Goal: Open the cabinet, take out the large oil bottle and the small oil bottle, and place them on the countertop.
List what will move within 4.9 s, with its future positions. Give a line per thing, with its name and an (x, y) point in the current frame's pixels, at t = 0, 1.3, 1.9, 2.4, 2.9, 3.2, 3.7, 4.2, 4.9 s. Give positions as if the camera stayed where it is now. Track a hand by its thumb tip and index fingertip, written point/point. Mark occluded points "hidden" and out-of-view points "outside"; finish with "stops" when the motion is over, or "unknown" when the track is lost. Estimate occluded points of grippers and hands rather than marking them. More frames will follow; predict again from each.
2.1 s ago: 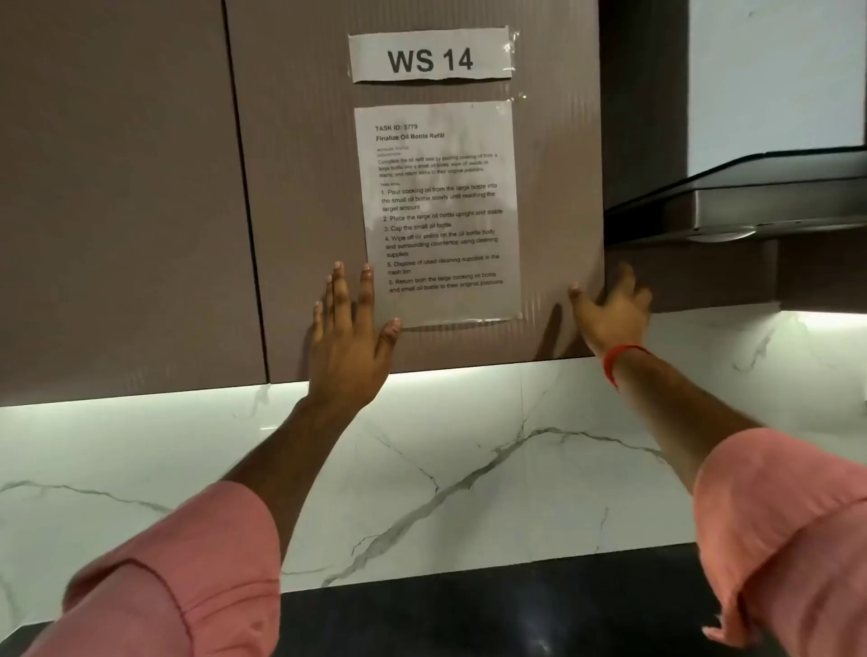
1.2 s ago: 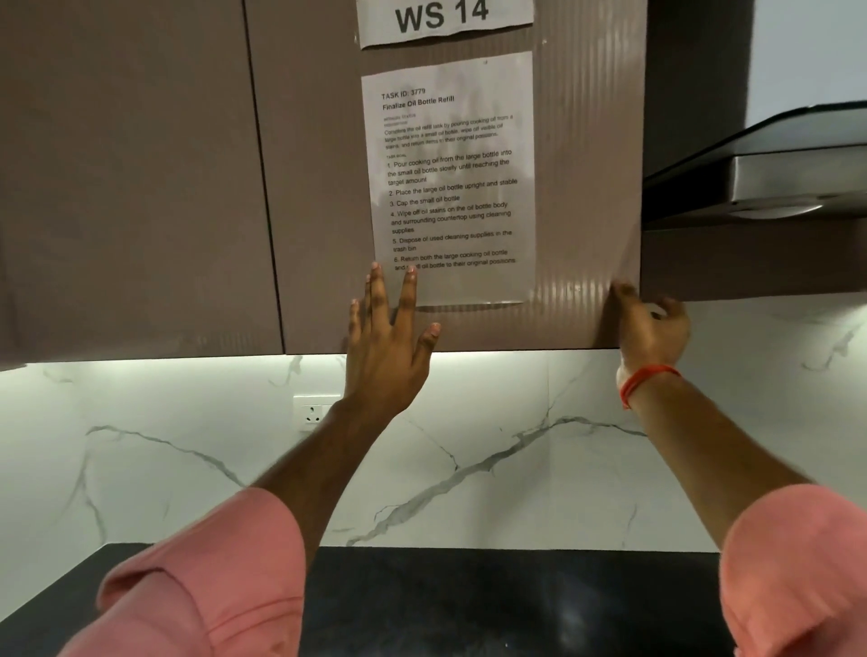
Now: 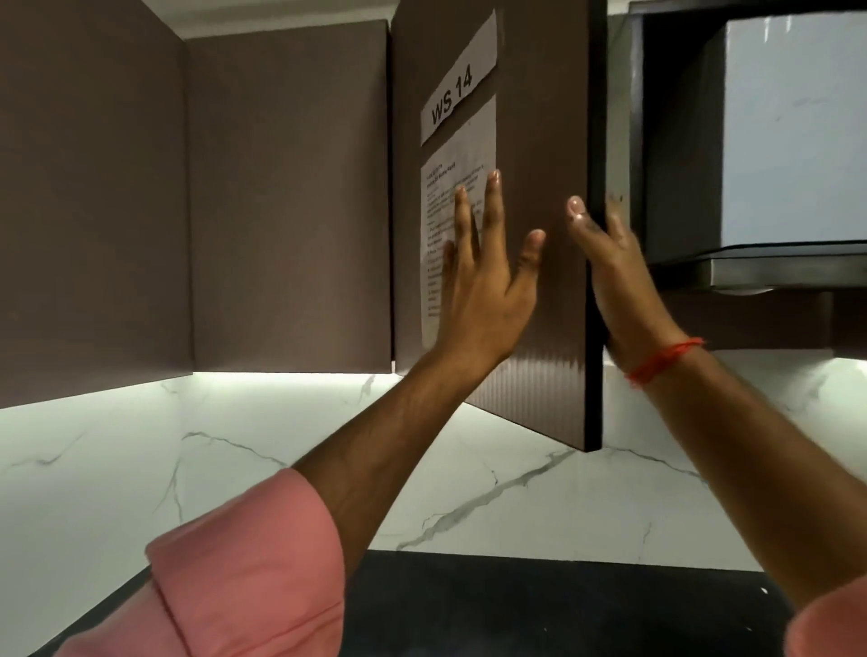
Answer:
brown cabinet door with white inner face: (481, 190) (322, 158) (371, 271) stops
left hand: (532, 231)/(488, 174) (180, 195)/(154, 164) (438, 229)/(401, 147) (517, 276)/(491, 224) (501, 302)/(469, 278) (493, 307)/(464, 293) (501, 322)/(480, 314) (504, 328)/(487, 321) (500, 323)/(488, 314)
right hand: (575, 206)/(595, 179) (185, 247)/(216, 189) (422, 252)/(439, 204) (537, 273)/(551, 233) (544, 293)/(567, 262) (525, 298)/(555, 272) (514, 296)/(542, 286) (508, 301)/(526, 293) (510, 302)/(523, 291)

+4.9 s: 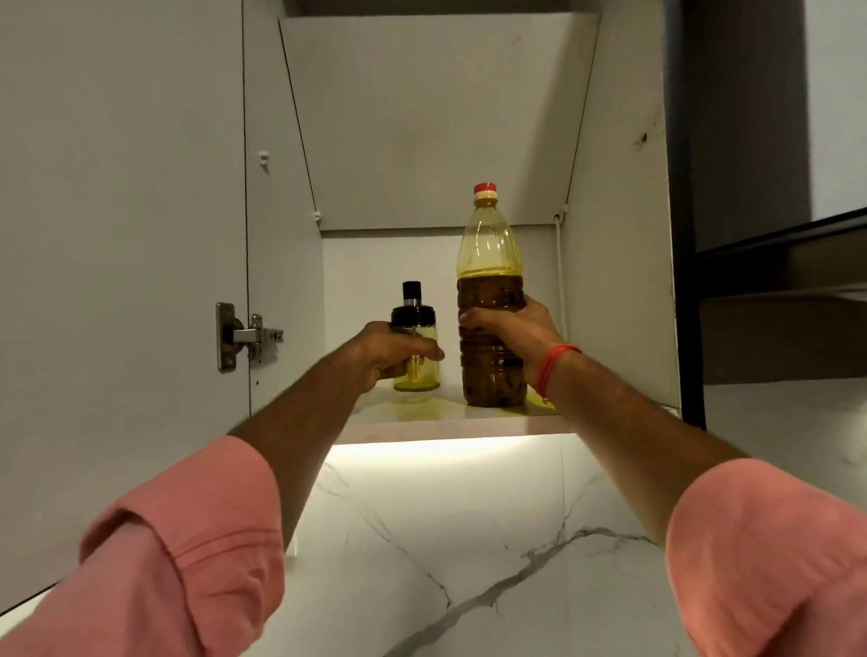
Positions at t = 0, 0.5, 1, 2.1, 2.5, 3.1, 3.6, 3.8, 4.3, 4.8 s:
large plastic oil bottle: (490, 301) (562, 278) (639, 410) outside outside outside outside outside outside outside
small glass oil bottle: (416, 358) (406, 370) (420, 518) outside outside outside outside outside outside outside
black cap with yellow brush: (413, 310) (395, 299) (403, 414) outside outside outside outside outside outside outside
red bottle cap: (485, 188) (558, 119) (624, 198) (608, 625) outside outside outside outside outside outside
left hand: (442, 359)/(423, 342) (435, 374)/(422, 345) (445, 525)/(439, 466) outside outside outside outside outside outside outside
right hand: (458, 321)/(480, 302) (526, 312)/(538, 282) (603, 477)/(604, 410) outside outside outside outside outside outside outside

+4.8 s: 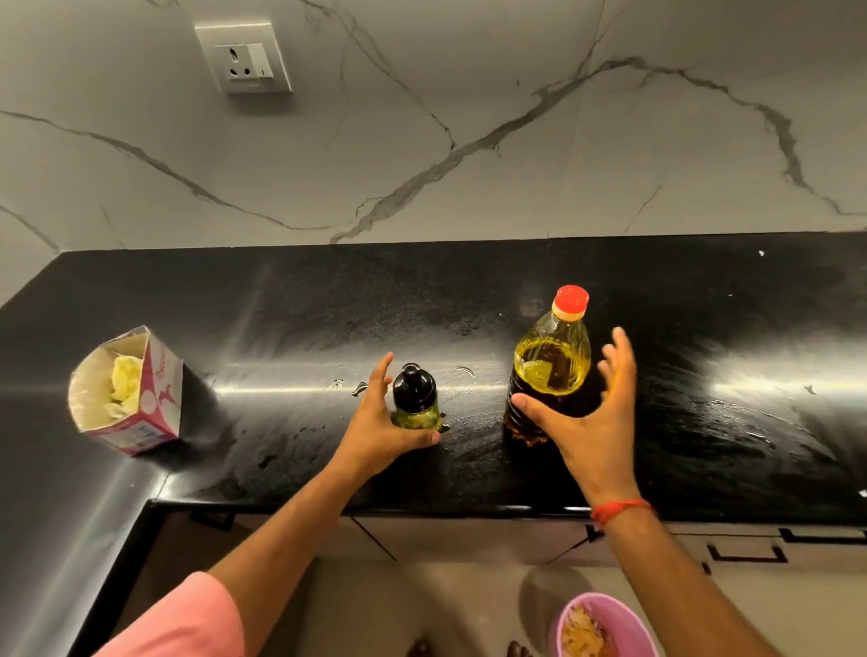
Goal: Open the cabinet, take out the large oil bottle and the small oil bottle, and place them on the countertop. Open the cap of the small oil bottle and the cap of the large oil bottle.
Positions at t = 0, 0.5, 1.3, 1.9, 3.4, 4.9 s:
black cap with yellow brush: (413, 386) (413, 386) (421, 388) (416, 396) (365, 376) (320, 417)
left hand: (439, 442)/(395, 353) (382, 416)/(440, 358) (408, 408)/(409, 383) (392, 387)/(445, 373) (387, 367)/(374, 370) (340, 429)/(314, 400)
right hand: (517, 401)/(611, 332) (404, 457)/(446, 388) (399, 418)/(418, 401) (402, 417)/(424, 399) (396, 419)/(414, 389) (396, 420)/(421, 389)

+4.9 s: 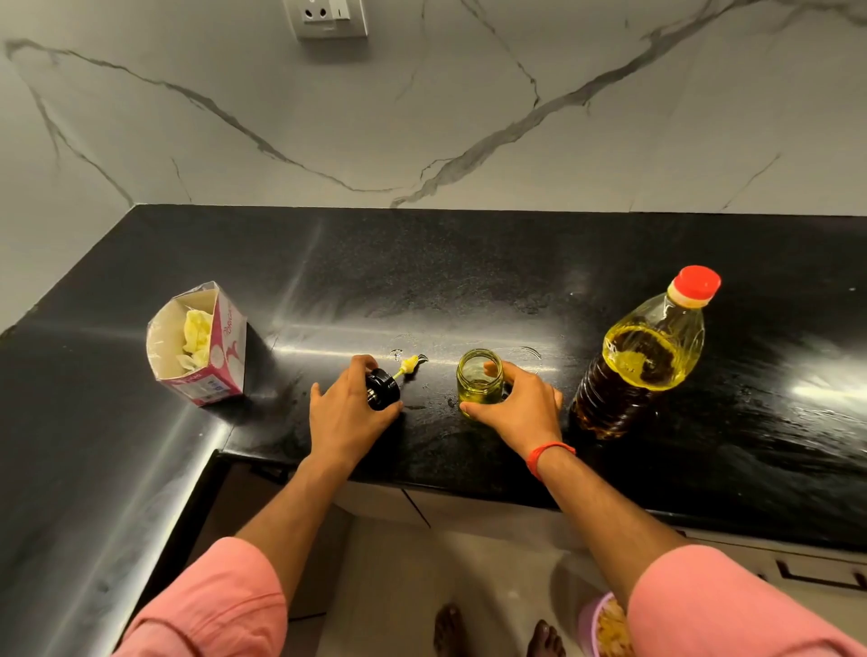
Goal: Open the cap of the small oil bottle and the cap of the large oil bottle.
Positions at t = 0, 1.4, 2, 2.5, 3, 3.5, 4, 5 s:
black cap with yellow brush: (381, 387) (444, 396) stops
red bottle cap: (696, 282) (696, 282) (690, 278) (713, 276) (695, 278) (684, 225) (403, 321) (396, 382)
left hand: (400, 401)/(375, 369) (680, 304)/(733, 240) (697, 272)/(715, 275) (751, 273)/(685, 267) (690, 273)/(727, 273) (701, 236)/(683, 223) (422, 331)/(412, 325) (432, 358)/(412, 332)
right hand: (459, 398)/(485, 368) (646, 344)/(710, 289) (630, 344)/(663, 295) (630, 341)/(662, 289) (629, 347)/(661, 298) (630, 346)/(659, 299) (627, 348)/(658, 299) (609, 374)/(656, 316)

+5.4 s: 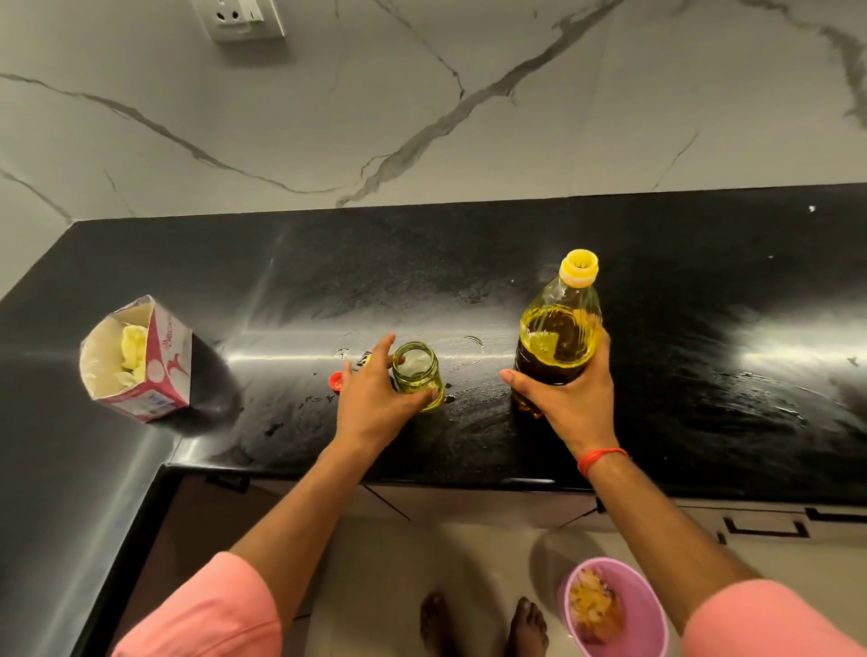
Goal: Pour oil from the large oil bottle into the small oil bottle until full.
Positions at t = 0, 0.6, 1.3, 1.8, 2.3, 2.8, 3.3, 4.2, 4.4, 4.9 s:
large plastic oil bottle: (555, 343) (553, 329) (565, 328) (574, 341) (580, 333) (588, 327) (594, 323) (610, 309) stops
small glass oil bottle: (419, 375) (453, 365) (471, 352) stops
left hand: (436, 389)/(390, 334) (472, 372)/(436, 339) (504, 367)/(465, 327) (498, 366)/(473, 332) stops
right hand: (504, 377)/(568, 317) (516, 354)/(554, 314) (556, 368)/(562, 307) (575, 375)/(565, 317) (572, 368)/(563, 311) (577, 365)/(566, 302) (580, 363)/(567, 296) (598, 347)/(582, 281) stops

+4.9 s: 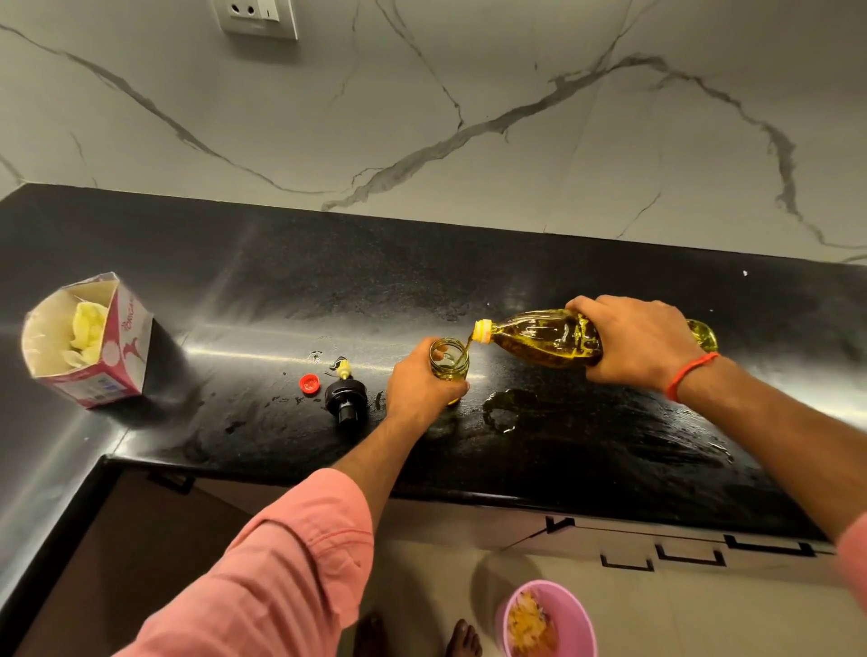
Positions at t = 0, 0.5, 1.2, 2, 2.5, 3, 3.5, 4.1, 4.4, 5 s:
large plastic oil bottle: (587, 337) (586, 337) (585, 340) (588, 340) (587, 339) (584, 337) (579, 340) (576, 350) stops
right hand: (573, 371)/(562, 309) (571, 372)/(561, 310) (570, 374)/(558, 314) (571, 375)/(560, 315) (571, 372)/(559, 312) (570, 370)/(555, 310) (564, 377)/(552, 317) (563, 386)/(551, 323) (563, 386)/(552, 324) (562, 391)/(551, 330)

